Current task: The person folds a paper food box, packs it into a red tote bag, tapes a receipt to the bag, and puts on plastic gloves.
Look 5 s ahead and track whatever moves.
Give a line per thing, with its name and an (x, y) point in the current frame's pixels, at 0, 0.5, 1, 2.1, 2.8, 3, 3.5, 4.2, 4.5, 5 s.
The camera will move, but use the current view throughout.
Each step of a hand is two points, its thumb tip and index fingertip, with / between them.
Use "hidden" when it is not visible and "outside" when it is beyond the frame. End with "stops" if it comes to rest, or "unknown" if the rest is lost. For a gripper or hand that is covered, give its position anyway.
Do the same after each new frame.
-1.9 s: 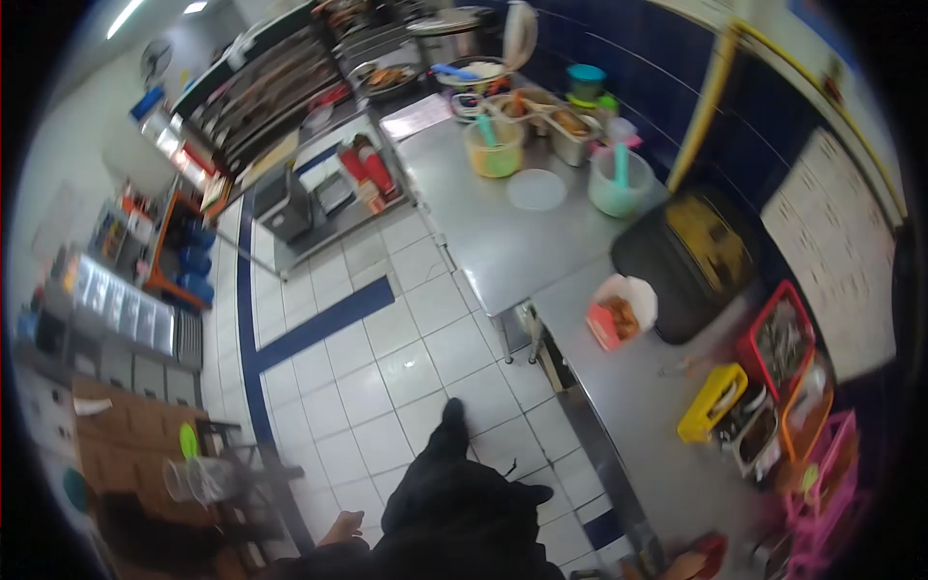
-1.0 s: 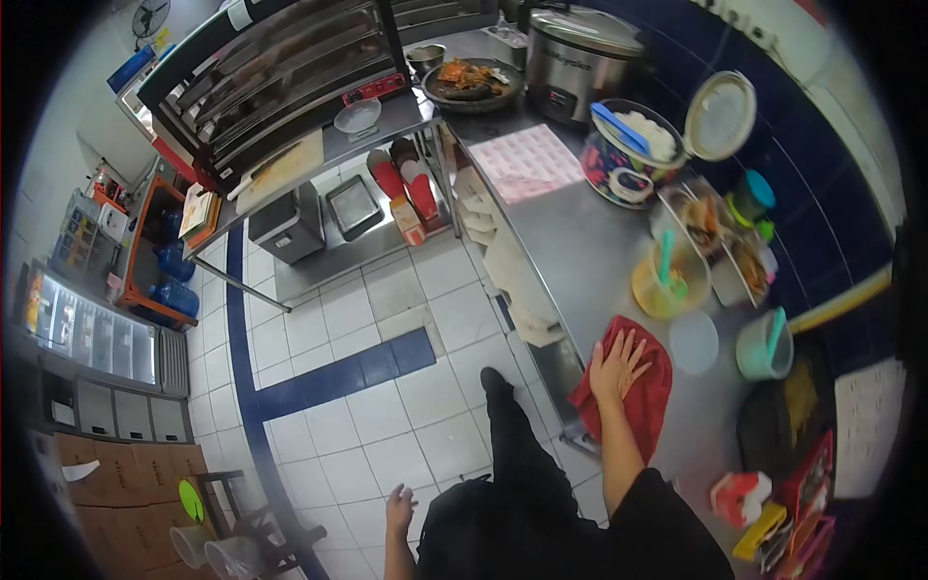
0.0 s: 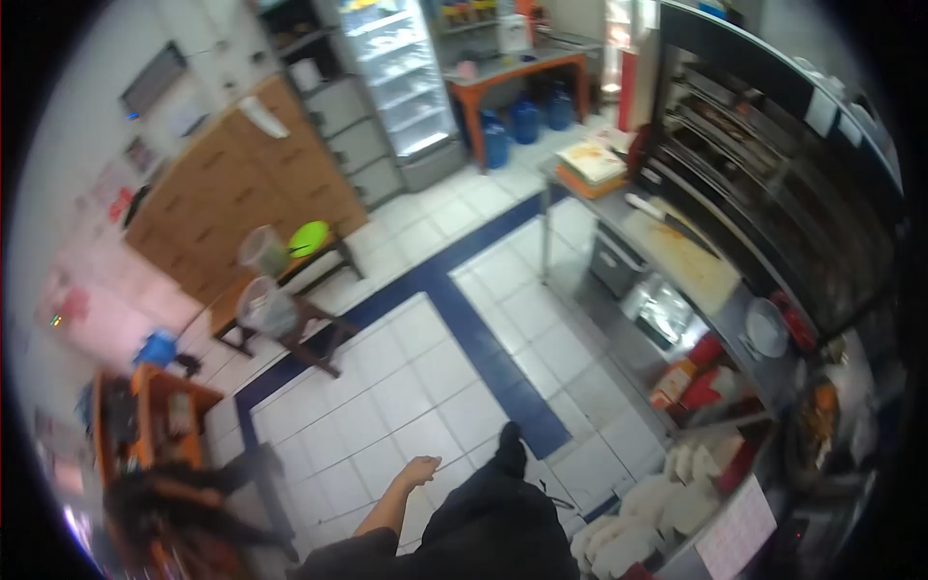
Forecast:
red cleaning cloth: (641, 510) (575, 319) (598, 245) (637, 193) (637, 195) (640, 187) (631, 182) hidden hidden hidden
short white paper receipt: hidden (851, 137) (851, 137) (851, 137) (851, 137) (851, 137) (833, 162) (498, 554) outside outside
left hand: (445, 447)/(442, 455) (582, 322)/(589, 320) (589, 227)/(595, 244) (626, 206)/(622, 198) (624, 213)/(620, 206) (621, 206)/(622, 199) (629, 214)/(631, 215) (584, 470)/(593, 495) outside outside
right hand: (657, 561)/(661, 565) (589, 335)/(581, 325) (631, 276)/(634, 258) (576, 410)/(576, 419) (745, 349)/(746, 356) (851, 174)/(857, 182) (838, 149)/(840, 158) (484, 563)/(516, 565) outside outside

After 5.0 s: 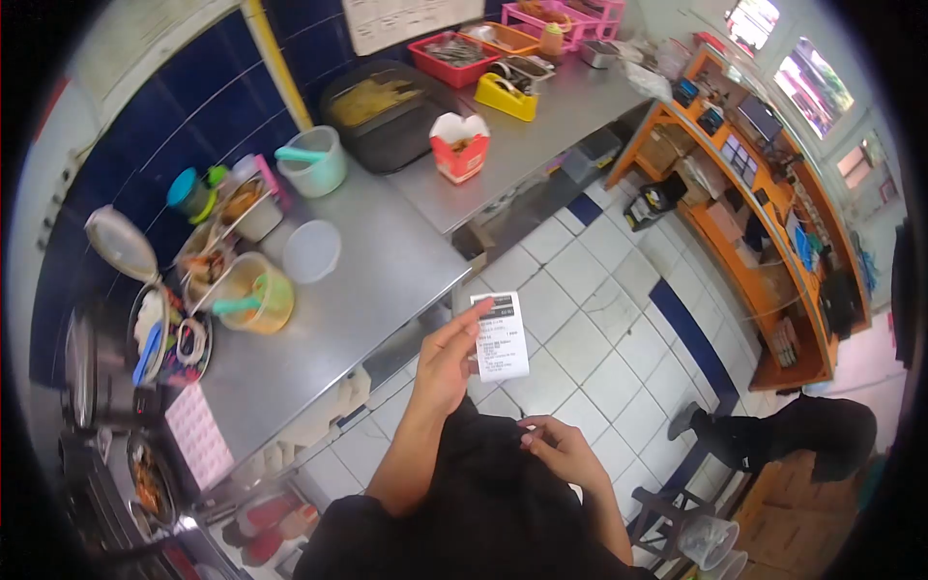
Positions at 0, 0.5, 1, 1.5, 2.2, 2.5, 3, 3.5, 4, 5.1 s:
short white paper receipt: (499, 336) (585, 163) (549, 140) (534, 138) stops
left hand: (470, 325)/(490, 303) (565, 134)/(576, 138) (550, 132)/(544, 125) (534, 129)/(529, 123) (522, 117)/(514, 120) (430, 163)/(426, 172) (445, 137)/(427, 151) (477, 151)/(461, 144) (479, 131)/(465, 127) (467, 145)/(469, 148)
right hand: (528, 440)/(524, 426) (613, 221)/(606, 228) (585, 113)/(583, 119) (523, 98)/(523, 87) (540, 85)/(538, 80) (491, 113)/(480, 128) (461, 134)/(447, 122) (487, 133)/(479, 120) (482, 125)/(478, 122) (484, 137)/(478, 131)

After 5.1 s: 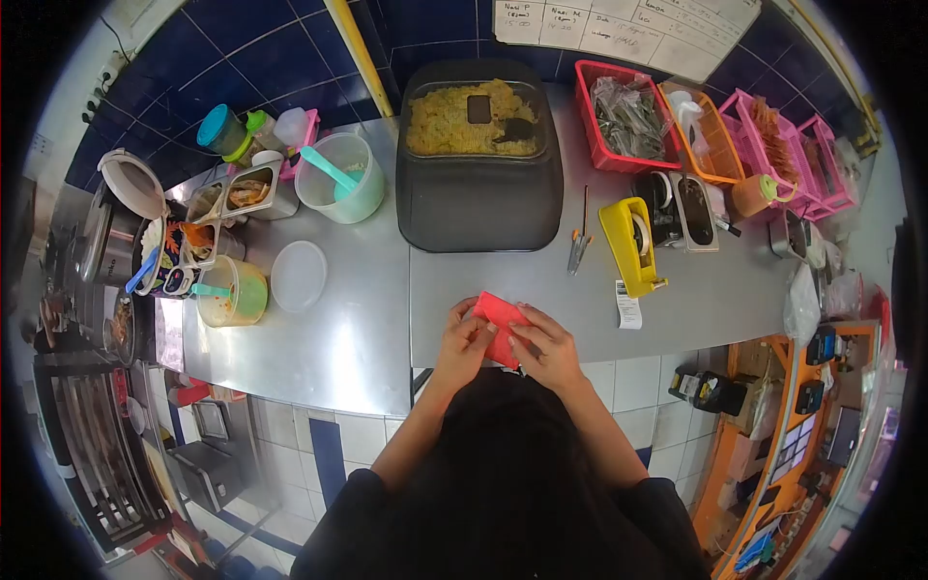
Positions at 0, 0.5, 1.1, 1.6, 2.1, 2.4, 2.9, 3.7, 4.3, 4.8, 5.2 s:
left hand: (492, 327)/(493, 329) (487, 339)/(490, 329) (485, 334)/(484, 329) (483, 335)/(481, 326) (482, 327)/(476, 323) (483, 323)/(462, 308) (433, 320)/(428, 306) (484, 333)/(479, 330) (486, 343)/(484, 336) (485, 341)/(482, 340) (485, 334)/(482, 335)
right hand: (515, 339)/(515, 326) (505, 342)/(510, 327) (504, 329)/(509, 318) (499, 329)/(502, 322) (492, 333)/(496, 328) (491, 329)/(496, 320) (505, 315)/(504, 299) (504, 332)/(499, 318) (500, 331)/(499, 323) (501, 345)/(502, 333) (498, 340)/(500, 326)

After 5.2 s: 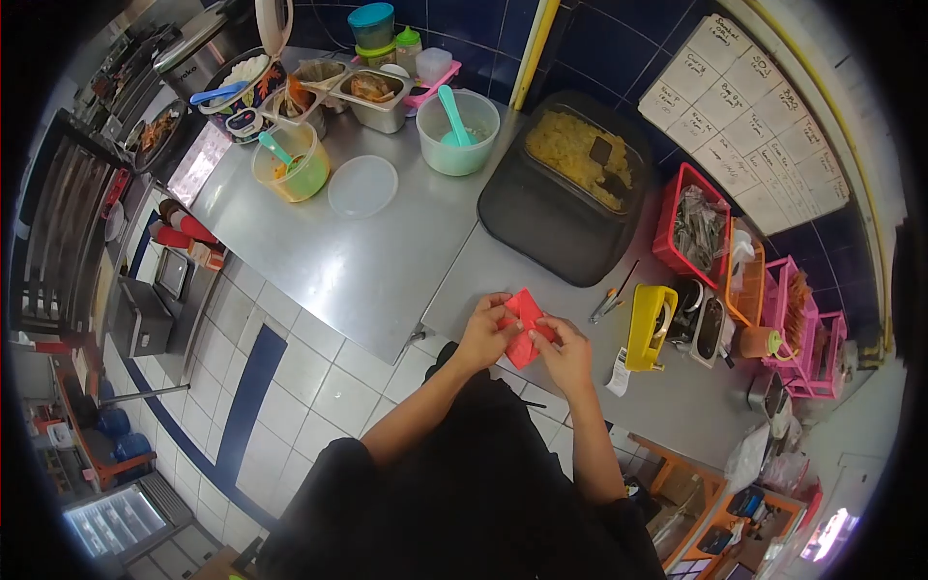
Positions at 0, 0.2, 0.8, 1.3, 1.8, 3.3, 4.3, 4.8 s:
left hand: (521, 324)/(516, 323) (518, 324)/(516, 321) (510, 342)/(506, 332) (522, 334)/(521, 329) (521, 334)/(520, 331) (515, 320)/(510, 314) (528, 322)/(518, 310) (498, 290)/(498, 292)
right hand: (535, 333)/(541, 323) (531, 332)/(536, 320) (524, 328)/(534, 324) (536, 334)/(536, 321) (535, 336)/(535, 325) (527, 334)/(531, 329) (496, 361)/(531, 311) (532, 367)/(562, 309)

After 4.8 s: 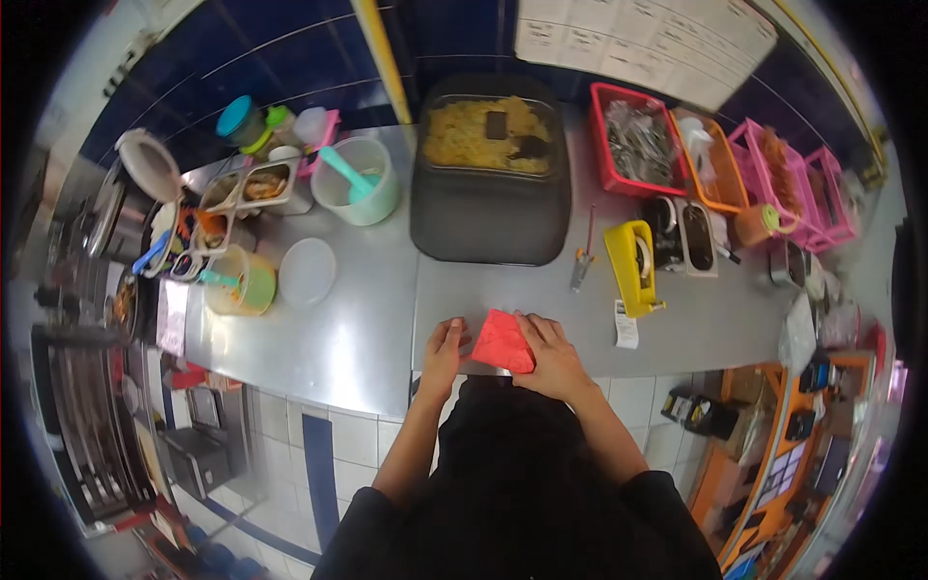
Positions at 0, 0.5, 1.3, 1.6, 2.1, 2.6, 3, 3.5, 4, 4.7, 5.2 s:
red paper food box: (502, 342) (696, 356) (748, 344) (750, 338) (723, 333) (728, 332) (724, 328) (723, 329) (718, 326) (683, 337) (676, 338)
left hand: (457, 321)/(463, 319) (589, 322)/(576, 313) (748, 330)/(748, 304) (702, 338)/(688, 321) (740, 332)/(729, 312) (720, 392)/(724, 353) (730, 375)/(734, 335) (706, 387)/(717, 348) (714, 372)/(714, 331) (653, 287)/(644, 294) (655, 286)/(652, 296)
right hand: (520, 378)/(524, 311) (681, 384)/(717, 351) (734, 359)/(766, 341) (744, 359)/(766, 329) (732, 348)/(734, 314) (735, 352)/(736, 313) (726, 352)/(731, 308) (729, 348)/(741, 310) (727, 340)/(743, 308) (695, 359)/(691, 307) (688, 361)/(681, 307)

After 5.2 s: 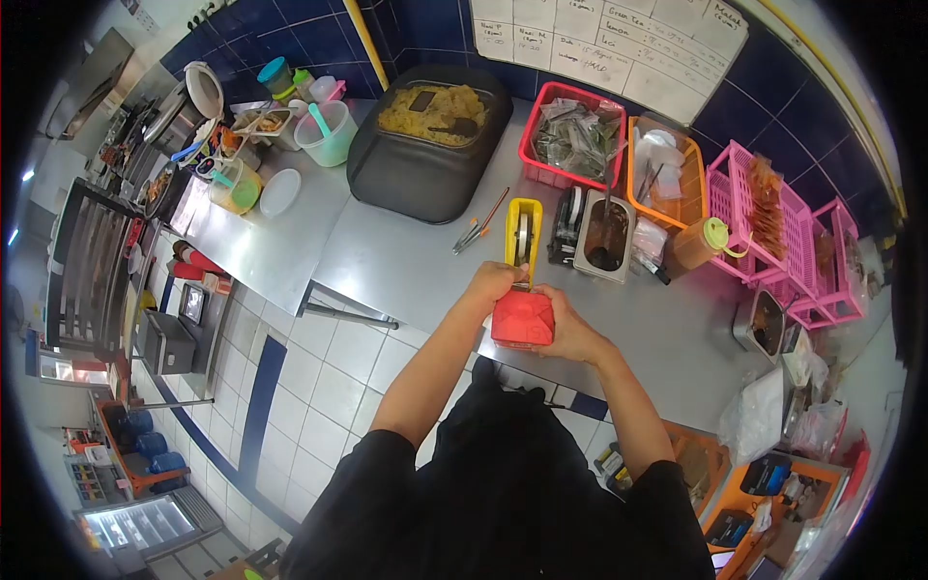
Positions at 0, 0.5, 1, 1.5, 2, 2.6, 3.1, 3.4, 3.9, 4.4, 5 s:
red paper food box: (522, 319) (529, 319) (530, 326) (515, 324) (518, 334) (519, 334) (548, 375) (625, 359) (626, 338) (712, 349) (801, 403)
left hand: (526, 264)/(526, 277) (526, 342)/(515, 347) (520, 349)/(500, 344) (505, 286)/(502, 275) (520, 291)/(521, 298) (521, 298)/(522, 302) (525, 344)/(517, 325) (470, 328)/(466, 317) (483, 286)/(478, 288) (520, 300)/(515, 290) (806, 394)/(802, 417)
right hand: (534, 352)/(537, 287) (535, 352)/(540, 285) (537, 351)/(539, 289) (523, 352)/(524, 288) (523, 369)/(532, 296) (523, 365)/(530, 296) (563, 404)/(558, 357) (621, 392)/(651, 339) (620, 365)/(662, 328) (669, 355)/(696, 335) (771, 428)/(786, 414)

